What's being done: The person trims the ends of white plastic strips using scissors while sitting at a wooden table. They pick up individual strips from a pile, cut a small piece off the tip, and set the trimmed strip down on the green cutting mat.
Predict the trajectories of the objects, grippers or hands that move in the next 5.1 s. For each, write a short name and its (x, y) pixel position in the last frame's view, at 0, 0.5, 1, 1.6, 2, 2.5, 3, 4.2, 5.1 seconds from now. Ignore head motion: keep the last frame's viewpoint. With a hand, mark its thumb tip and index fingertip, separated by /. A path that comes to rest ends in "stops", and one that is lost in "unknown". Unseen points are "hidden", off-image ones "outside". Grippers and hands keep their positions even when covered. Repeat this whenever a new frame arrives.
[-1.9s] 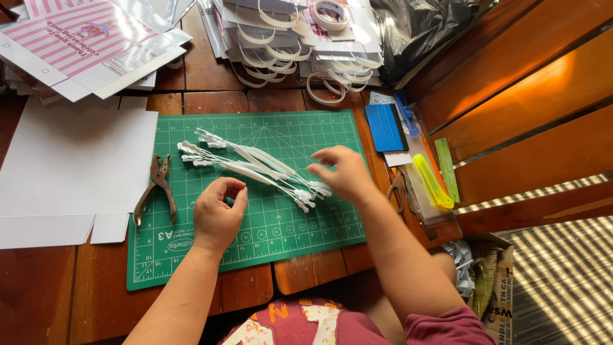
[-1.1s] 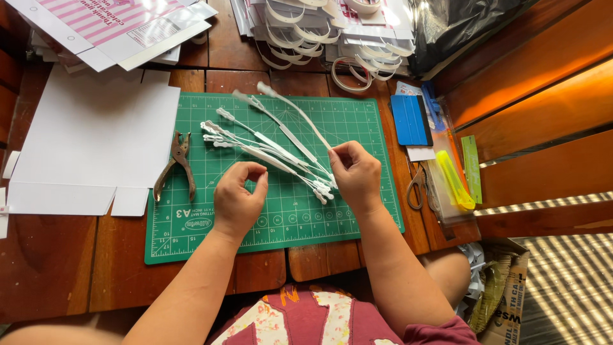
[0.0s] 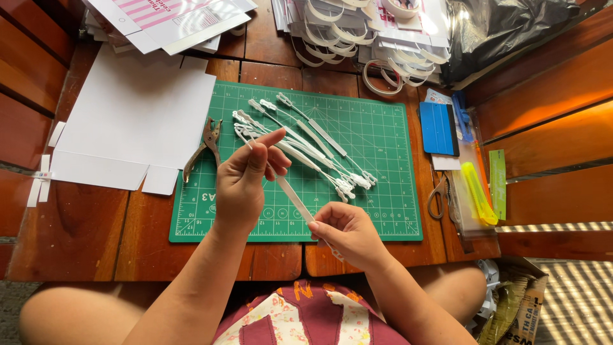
metal scissors: (440, 193) (440, 193) (439, 194) (438, 192) (442, 192) (448, 215) (354, 202) (318, 192) (322, 194)
white plastic handle strip: (294, 197) (281, 208) (277, 226) (276, 222) (273, 225) (271, 227) (265, 234) (248, 250) (250, 240)
left hand: (259, 148)/(280, 131) (256, 139)/(252, 119) (284, 158)/(296, 152) (289, 151)/(300, 144) (291, 156)/(298, 145) (295, 153)/(290, 146) (295, 159)/(294, 152) (280, 168)/(283, 162) (276, 171)/(279, 166)
right hand: (309, 225)/(311, 226) (299, 231)/(303, 229) (441, 208)/(451, 202) (439, 210)/(444, 200) (444, 218)/(448, 199) (449, 220)/(445, 225) (358, 230)/(367, 203) (327, 212)/(328, 191) (339, 213)/(335, 190)

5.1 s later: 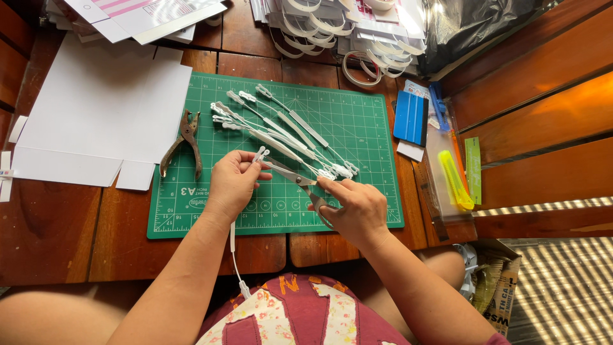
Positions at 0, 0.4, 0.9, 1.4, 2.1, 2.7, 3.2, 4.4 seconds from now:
metal scissors: (305, 184) (301, 185) (299, 185) (302, 181) (295, 175) (303, 165) (309, 166) (305, 199)
white plastic handle strip: (233, 233) (233, 235) (237, 230) (245, 205) (238, 159) (218, 150) (213, 142) (225, 120)
left hand: (258, 163)/(260, 158) (258, 165)/(259, 159) (256, 160)/(255, 154) (240, 138)/(242, 134) (276, 174)/(275, 169) (270, 177)/(273, 176) (280, 182)/(283, 185) (247, 150)/(256, 162)
right hand: (322, 203)/(317, 180) (315, 201)/(313, 182) (312, 210)/(312, 190) (312, 193)/(304, 199) (279, 203)/(285, 181) (290, 196)/(293, 171) (295, 196)/(300, 170) (328, 227)/(321, 202)

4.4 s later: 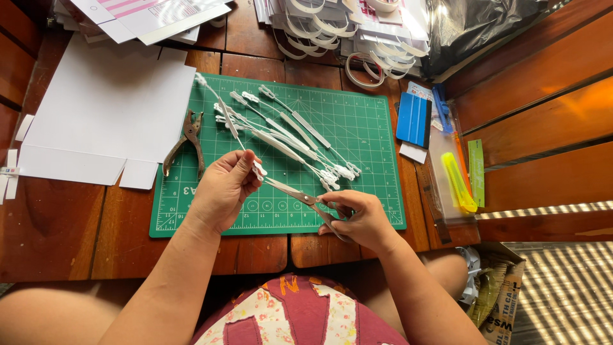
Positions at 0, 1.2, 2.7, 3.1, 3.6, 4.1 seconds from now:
metal scissors: (306, 199) (304, 199) (319, 197) (317, 197) (369, 187) (379, 181)
white plastic handle strip: (228, 120) (231, 121) (80, 98) (87, 125) stops
white plastic handle strip: hidden hidden hidden hidden (267, 136) (309, 135)
left hand: (249, 150)/(258, 162) (256, 153)/(263, 166) (87, 158)/(83, 169) (106, 161)/(78, 153) (308, 172)/(312, 163) (309, 128)/(309, 130)
right hand: (329, 228)/(323, 202) (322, 213)/(320, 202) (333, 205)/(320, 217) (332, 198)/(317, 220) (402, 192)/(362, 203) (419, 193)/(370, 201)

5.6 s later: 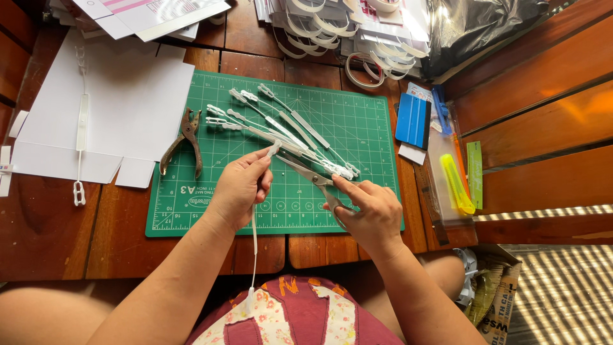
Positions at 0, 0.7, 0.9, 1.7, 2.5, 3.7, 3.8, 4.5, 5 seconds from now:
metal scissors: (320, 181) (311, 180) (311, 177) (309, 179) (311, 192) (321, 170) (322, 174) (311, 187) (310, 186)
white plastic handle strip: (254, 218) (262, 225) (263, 224) (256, 232) (255, 214) (212, 154) (198, 154) (178, 136) (183, 139)
left hand: (267, 158)/(275, 148) (264, 158)/(273, 154) (264, 156)/(272, 153) (258, 163)/(267, 156) (234, 148)/(247, 141) (281, 167)/(287, 166) (269, 158)/(276, 159) (248, 147)/(255, 149) (253, 148)/(262, 150)
right hand: (336, 202)/(333, 179) (328, 200)/(326, 178) (327, 202)/(324, 179) (328, 207)/(324, 180) (307, 205)/(305, 201) (313, 194)/(318, 177) (312, 201)/(323, 179) (319, 211)/(326, 189) (319, 210)/(323, 192)

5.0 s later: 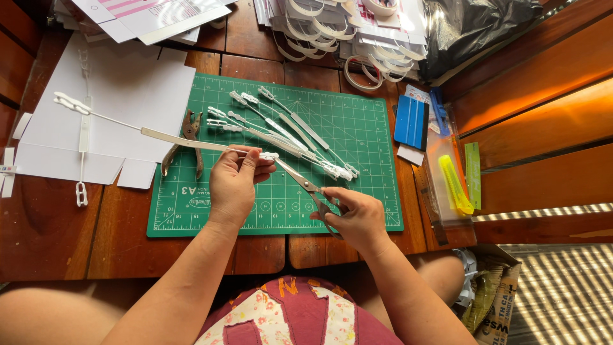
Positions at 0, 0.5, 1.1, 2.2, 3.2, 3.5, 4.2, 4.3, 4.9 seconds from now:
metal scissors: (309, 187) (317, 196) (313, 196) (367, 179) (321, 204) (305, 218) (317, 198) (313, 200) (305, 196)
white plastic handle strip: (184, 141) (180, 140) (16, 82) (64, 136) stops
white plastic handle strip: hidden hidden hidden (281, 140) (239, 189) (222, 216) (237, 221) stops
left hand: (253, 150)/(261, 152) (249, 148)/(257, 152) (38, 154)/(48, 156) (294, 146)/(293, 152) (239, 149)/(252, 144) (233, 157)/(245, 159) (249, 161)/(257, 155) (251, 161)/(258, 154) (255, 163)/(253, 153)
right hand: (318, 211)/(322, 193) (319, 219)/(321, 202) (322, 208)/(307, 214) (376, 192)/(354, 193) (316, 215)/(314, 209) (306, 234)/(309, 227) (321, 220)/(323, 208) (318, 225)/(319, 210) (322, 227)/(320, 202)

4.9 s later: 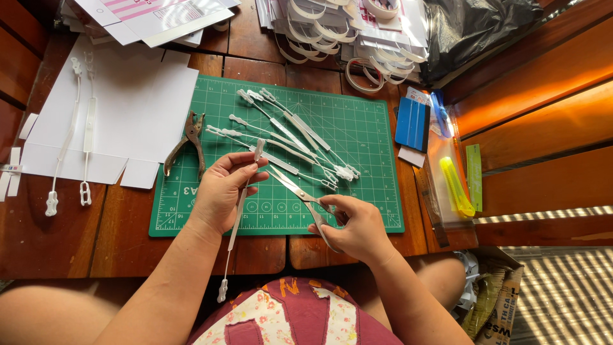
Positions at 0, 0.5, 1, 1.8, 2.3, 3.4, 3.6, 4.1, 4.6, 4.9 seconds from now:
metal scissors: (306, 197) (308, 193) (301, 195) (325, 173) (340, 181) (372, 178) (369, 179) (319, 193) (309, 192) (316, 182)
white plastic handle strip: (238, 218) (247, 195) (238, 170) (241, 127) (73, 120) (84, 129) stops
white plastic handle strip: (278, 162) (278, 162) (278, 162) (278, 162) (278, 162) (269, 139) hidden (253, 219) stops
left hand: (257, 165)/(255, 155) (231, 137)/(226, 129) (199, 120)/(196, 116) (280, 181)/(290, 186) (65, 169)/(64, 159) (312, 152)/(316, 153) (317, 138)/(324, 138) (262, 164)/(267, 157) (265, 163)/(262, 146) (267, 166)/(266, 149)
right hand: (323, 228)/(321, 203) (301, 220)/(305, 202) (286, 231)/(291, 200) (310, 206)/(314, 179) (326, 208)/(329, 187) (357, 198)/(360, 182) (353, 198)/(356, 183) (328, 217)/(329, 193) (324, 216)/(320, 190) (329, 204)/(327, 181)

